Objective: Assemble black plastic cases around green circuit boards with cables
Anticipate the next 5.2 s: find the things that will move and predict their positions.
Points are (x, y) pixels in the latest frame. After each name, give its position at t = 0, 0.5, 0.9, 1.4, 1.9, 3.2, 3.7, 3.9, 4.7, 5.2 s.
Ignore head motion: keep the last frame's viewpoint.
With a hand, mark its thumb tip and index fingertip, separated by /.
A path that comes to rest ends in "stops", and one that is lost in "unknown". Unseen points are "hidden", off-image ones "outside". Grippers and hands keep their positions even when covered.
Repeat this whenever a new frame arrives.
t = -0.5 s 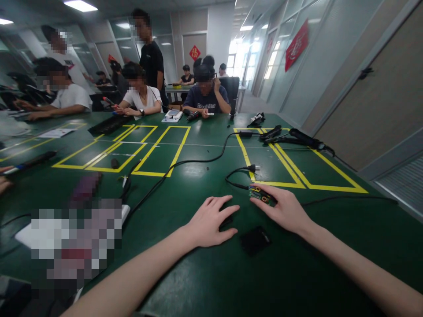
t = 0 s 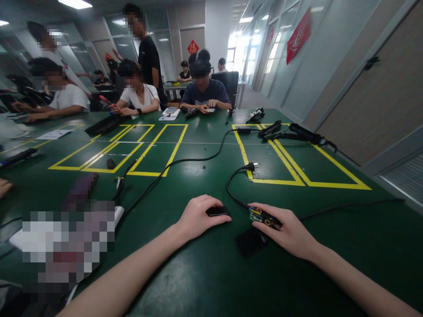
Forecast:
green circuit board with black power cable: (264, 217) (262, 226) (253, 230) (236, 246) (233, 231) (232, 219) (233, 221) (234, 222) (233, 219) (234, 234)
black plastic case bottom half: (251, 242) (243, 248) (236, 237) stops
black plastic case top half: (217, 211) (225, 207) (228, 219) (231, 203) stops
left hand: (230, 218)/(222, 210) (222, 202)/(228, 203) (221, 206)/(224, 208) (236, 254)/(216, 241) (231, 238)/(220, 229) (225, 217)/(229, 214) (225, 221)/(229, 215) (223, 222)/(228, 216) (220, 217)/(223, 217) (218, 228)/(221, 231)
right hand: (254, 221)/(246, 207) (249, 231)/(243, 219) (243, 235)/(235, 220) (232, 257)/(221, 238) (235, 254)/(224, 223) (235, 222)/(229, 216) (248, 227)/(234, 215) (245, 230)/(232, 215) (254, 220)/(246, 218) (255, 232)/(248, 230)

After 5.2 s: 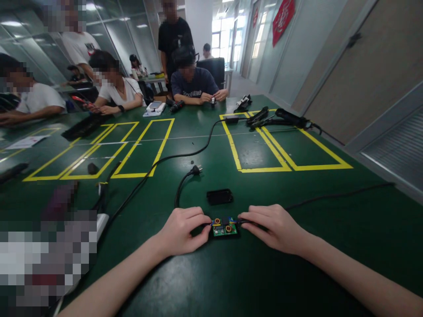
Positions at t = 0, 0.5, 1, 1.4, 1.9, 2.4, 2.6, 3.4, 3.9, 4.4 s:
black plastic case top half: (219, 196) (219, 196) (219, 196) (219, 196) (221, 206) (222, 206) (222, 208) (224, 219) (224, 223) (226, 223)
left hand: (207, 224)/(211, 226) (212, 223)/(211, 222) (205, 222)/(207, 227) (207, 222)/(211, 213) (212, 233)/(215, 209) (211, 233)/(216, 205) (211, 233)/(217, 206) (212, 232)/(209, 226) (212, 232)/(218, 215) (214, 232)/(219, 219)
right hand: (243, 223)/(238, 222) (241, 220)/(238, 221) (241, 222)/(237, 223) (239, 219)/(231, 213) (238, 215)/(228, 210) (240, 218)/(228, 211) (241, 218)/(228, 209) (244, 232)/(239, 233) (240, 231)/(230, 222) (240, 231)/(235, 224)

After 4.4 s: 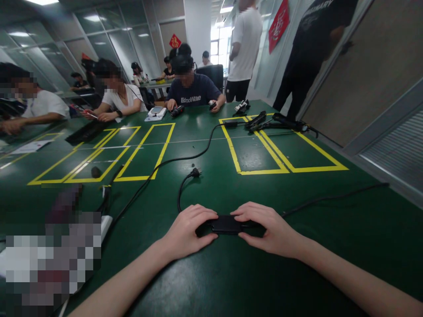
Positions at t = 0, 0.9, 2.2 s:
left hand: (215, 234)/(220, 220) (216, 238)/(214, 232) (220, 233)/(223, 216)
right hand: (241, 232)/(236, 225) (243, 235)/(239, 231) (234, 239)/(233, 230)

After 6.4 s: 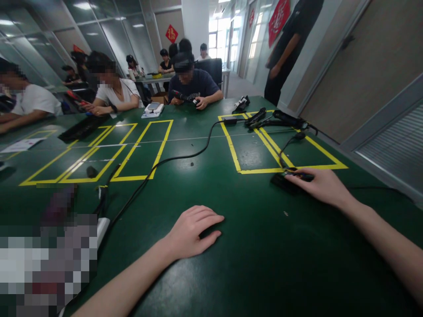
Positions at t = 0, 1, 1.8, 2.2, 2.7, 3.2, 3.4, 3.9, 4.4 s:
green circuit board with black power cable: hidden (283, 183) (281, 186) (280, 186) (245, 226) (226, 242) (224, 238) (225, 230) (225, 223)
black plastic case bottom half: hidden (230, 255) (229, 256) (230, 255) (228, 238) stops
black plastic case top half: hidden (226, 200) (211, 204) (220, 217) (218, 219) (221, 206) stops
left hand: (220, 232)/(227, 220) (225, 246)/(230, 211) (225, 246)/(220, 211) (224, 266)/(226, 221) (223, 244)/(214, 219) (211, 237)/(197, 244) (212, 236)/(198, 241) (213, 228)/(204, 231) (214, 223)/(211, 223)

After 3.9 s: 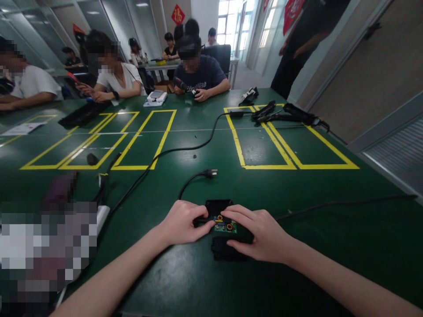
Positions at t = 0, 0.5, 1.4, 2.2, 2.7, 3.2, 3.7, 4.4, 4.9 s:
black plastic case top half: (219, 206) (219, 206) (219, 206) (219, 206) (219, 206) (223, 201) (223, 207) (226, 211) (230, 218)
left hand: (213, 221)/(204, 224) (214, 217)/(211, 217) (210, 229)/(209, 232) (209, 225)/(207, 227) (208, 215)/(207, 225) (207, 214)/(210, 203) (207, 211)/(215, 210) (209, 211)/(213, 204) (211, 216)/(216, 214)
right hand: (229, 237)/(220, 217) (230, 222)/(222, 208) (239, 220)/(249, 233) (241, 212)/(251, 227) (238, 215)/(243, 224) (239, 209)/(242, 215) (239, 206)/(233, 203) (242, 207)/(234, 206) (241, 218)/(239, 217)

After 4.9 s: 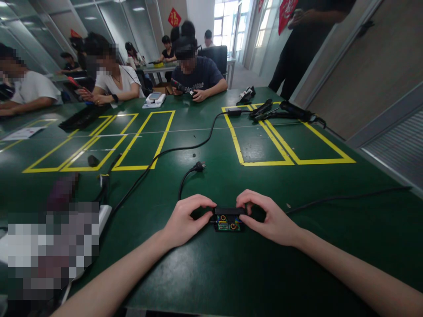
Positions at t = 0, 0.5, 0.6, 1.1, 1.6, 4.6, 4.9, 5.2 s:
green circuit board with black power cable: (228, 223) hidden hidden hidden hidden (332, 159) (315, 165) (292, 174)
black plastic case bottom half: (229, 229) (227, 228) (228, 229) (227, 229) (229, 227) (316, 164) (273, 188) (213, 219)
black plastic case top half: (229, 211) (227, 219) (228, 220) (227, 223) (229, 221) hidden hidden (215, 205)
left hand: (211, 212)/(217, 210) (215, 223)/(223, 221) (220, 231)/(225, 219) (220, 232)/(225, 220) (225, 226)/(224, 212) (219, 221)/(228, 217) (219, 221)/(226, 216) (217, 218)/(219, 195)
right hand: (240, 214)/(239, 213) (238, 230)/(237, 223) (238, 231)/(237, 225) (232, 232)/(224, 222) (227, 232)/(226, 216) (325, 158)/(332, 156) unknown

